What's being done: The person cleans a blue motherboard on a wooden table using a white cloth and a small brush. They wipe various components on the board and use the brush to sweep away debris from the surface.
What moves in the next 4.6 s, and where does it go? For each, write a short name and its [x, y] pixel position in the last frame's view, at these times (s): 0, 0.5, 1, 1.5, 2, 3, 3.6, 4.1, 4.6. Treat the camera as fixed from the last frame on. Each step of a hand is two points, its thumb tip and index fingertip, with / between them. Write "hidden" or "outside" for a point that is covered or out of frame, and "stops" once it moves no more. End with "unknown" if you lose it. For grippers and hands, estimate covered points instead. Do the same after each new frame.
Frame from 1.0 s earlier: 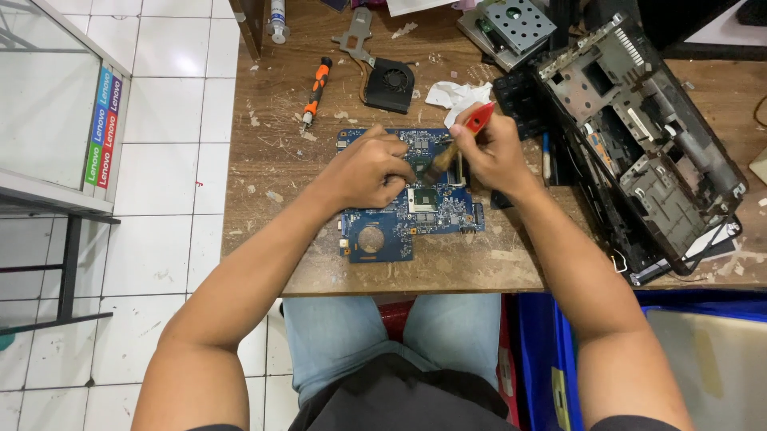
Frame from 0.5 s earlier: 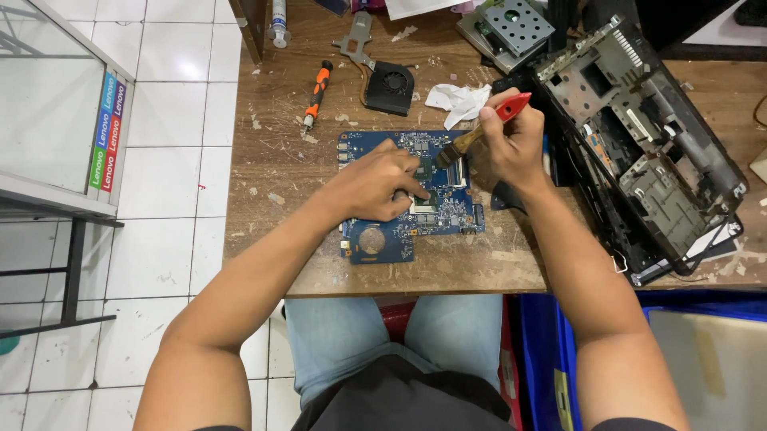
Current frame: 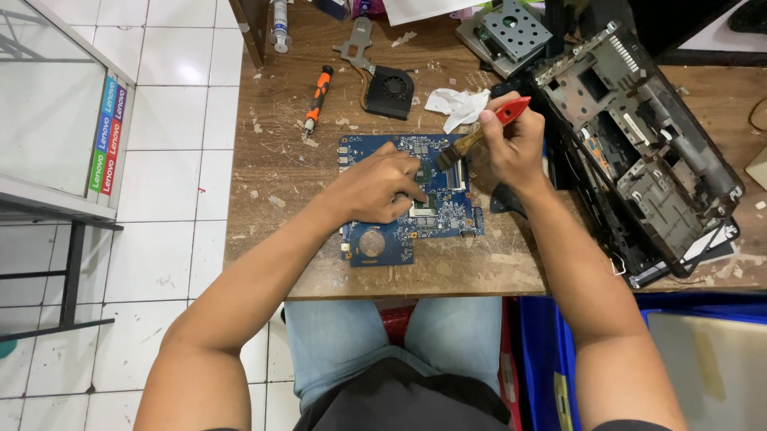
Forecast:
small brush with red-tipped handle: [479, 134] [478, 133] [478, 131] [473, 130] [468, 127] [474, 129] [456, 140] [449, 149] [452, 147]
left hand: [402, 195]/[420, 202] [405, 194]/[414, 203] [405, 194]/[423, 202] [404, 187]/[409, 201] [404, 164]/[414, 157] [416, 160]/[414, 143] [406, 137]/[415, 129] [412, 142]/[395, 157] [413, 151]/[398, 168]
right hand: [484, 108]/[480, 115] [479, 109]/[476, 117] [478, 109]/[476, 115] [476, 110]/[474, 115] [486, 106]/[477, 111] [435, 149]/[436, 135] [436, 169]/[435, 160] [432, 185]/[430, 172] [431, 180]/[431, 170]

